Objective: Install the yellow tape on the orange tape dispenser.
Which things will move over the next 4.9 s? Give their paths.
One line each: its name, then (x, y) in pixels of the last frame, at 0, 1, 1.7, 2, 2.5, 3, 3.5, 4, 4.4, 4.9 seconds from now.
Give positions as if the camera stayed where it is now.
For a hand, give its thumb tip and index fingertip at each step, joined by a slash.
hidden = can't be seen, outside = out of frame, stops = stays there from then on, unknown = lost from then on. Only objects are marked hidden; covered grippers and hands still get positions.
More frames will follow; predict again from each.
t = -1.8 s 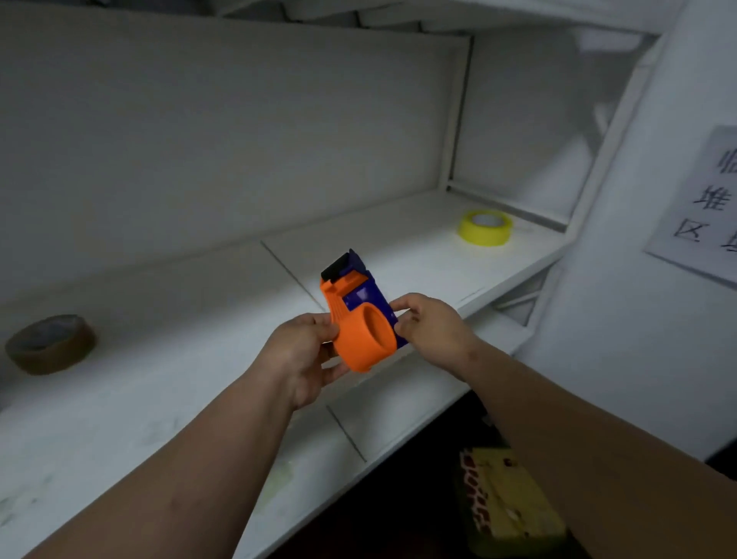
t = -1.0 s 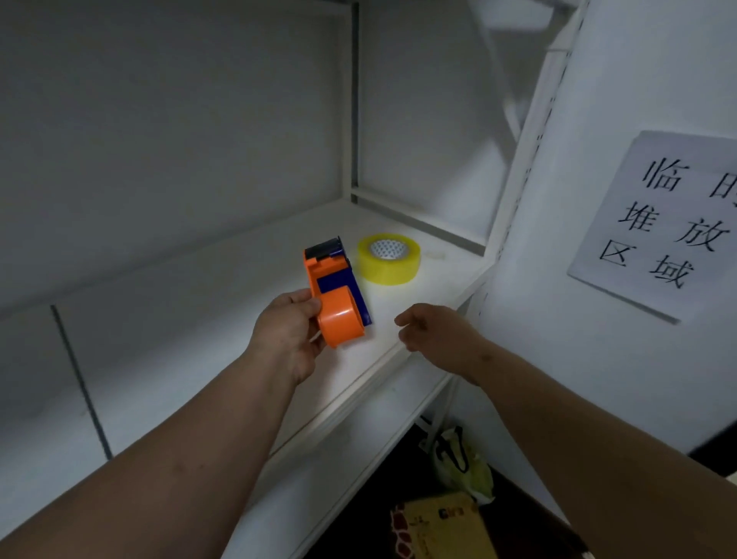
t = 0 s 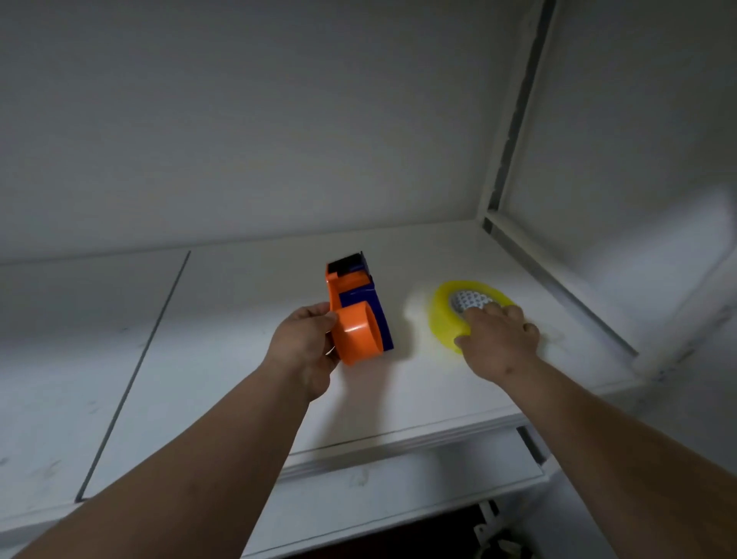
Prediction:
orange and blue tape dispenser: (357, 310) (186, 312) (112, 321) (42, 353) outside outside outside outside outside outside
yellow tape roll: (470, 313) (210, 338) (134, 361) (75, 392) outside outside outside outside outside outside
left hand: (330, 320)/(334, 307) (173, 325)/(185, 311) (112, 349)/(139, 328) (52, 386)/(77, 352) outside outside outside outside outside outside
right hand: (456, 332)/(465, 313) (201, 364)/(212, 348) (118, 375)/(121, 356) (37, 414)/(70, 382) outside outside outside outside outside outside

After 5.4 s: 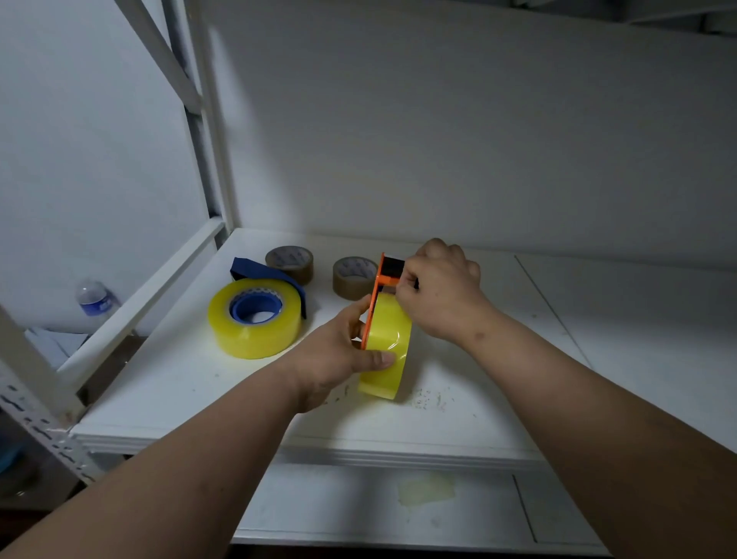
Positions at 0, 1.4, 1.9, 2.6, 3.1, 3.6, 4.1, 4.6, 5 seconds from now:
orange and blue tape dispenser: (387, 303) (360, 300) (368, 297) (369, 302) (376, 303) (374, 302) stops
yellow tape roll: (386, 345) (359, 342) (355, 336) (357, 341) (361, 341) (363, 341) (360, 342) stops
left hand: (395, 358)/(383, 294) (369, 327)/(359, 298) (364, 290)/(366, 296) (365, 298)/(366, 300) (370, 300)/(371, 298) (374, 297)/(370, 304) (369, 295)/(366, 307) (368, 315)/(364, 310) (366, 297)/(365, 309)
right hand: (405, 280)/(405, 289) (379, 265)/(383, 269) (373, 225)/(397, 242) (384, 271)/(396, 257) (397, 274)/(406, 265) (386, 278)/(394, 253) (374, 255)/(383, 260) (388, 225)/(388, 236) (393, 212)/(395, 224)

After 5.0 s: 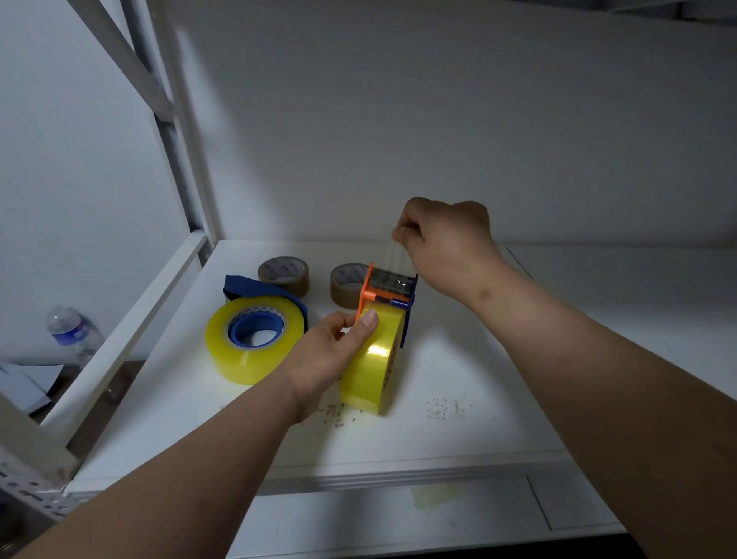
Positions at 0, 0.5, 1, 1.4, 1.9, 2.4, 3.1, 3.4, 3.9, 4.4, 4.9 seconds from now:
orange and blue tape dispenser: (382, 316) (381, 311) (375, 322) (380, 326) (375, 348) (369, 360) (368, 360) (369, 359) (368, 364) (371, 360) (368, 358)
yellow tape roll: (372, 357) (372, 352) (365, 365) (371, 369) (367, 382) (362, 394) stops
left hand: (382, 314)/(377, 324) (376, 326)/(365, 349) (361, 345)/(366, 343) (370, 363)/(374, 352) (361, 386)/(370, 363) (358, 402)/(371, 371) (355, 401)/(368, 372) (356, 400)/(368, 372) (355, 402)/(368, 374) (356, 399)/(366, 371) (354, 396)/(367, 371)
right hand: (402, 221)/(405, 234) (398, 212)/(402, 224) (395, 216)/(402, 224) (397, 232)/(400, 242) (375, 306)/(382, 307) (374, 312)/(361, 313) (366, 309)/(360, 314) (372, 324)/(362, 312) (349, 320)/(357, 314) (369, 323)/(363, 313) (374, 300)/(371, 308)

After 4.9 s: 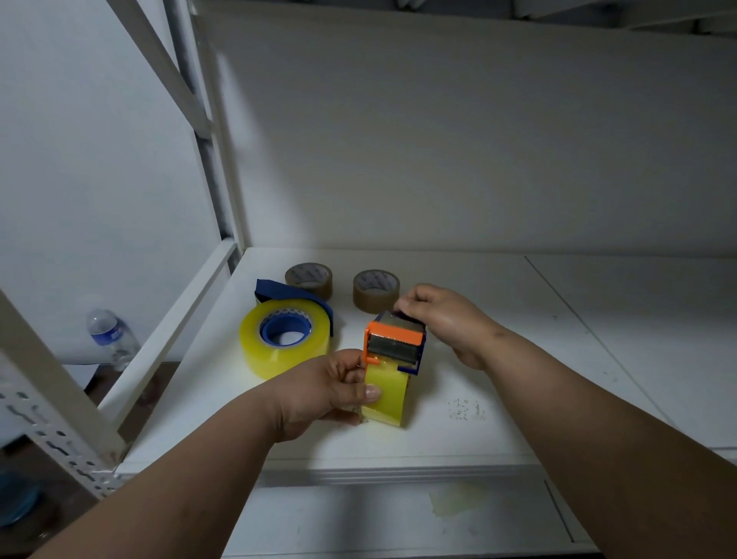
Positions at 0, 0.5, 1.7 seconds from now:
orange and blue tape dispenser: (393, 356) (379, 315) (396, 318)
yellow tape roll: (386, 391) (390, 346) (396, 335)
left hand: (380, 392)/(391, 369) (363, 319)/(381, 337) (377, 326)/(357, 322)
right hand: (398, 302)/(396, 310) (401, 303)/(410, 328) (371, 358)/(382, 352)

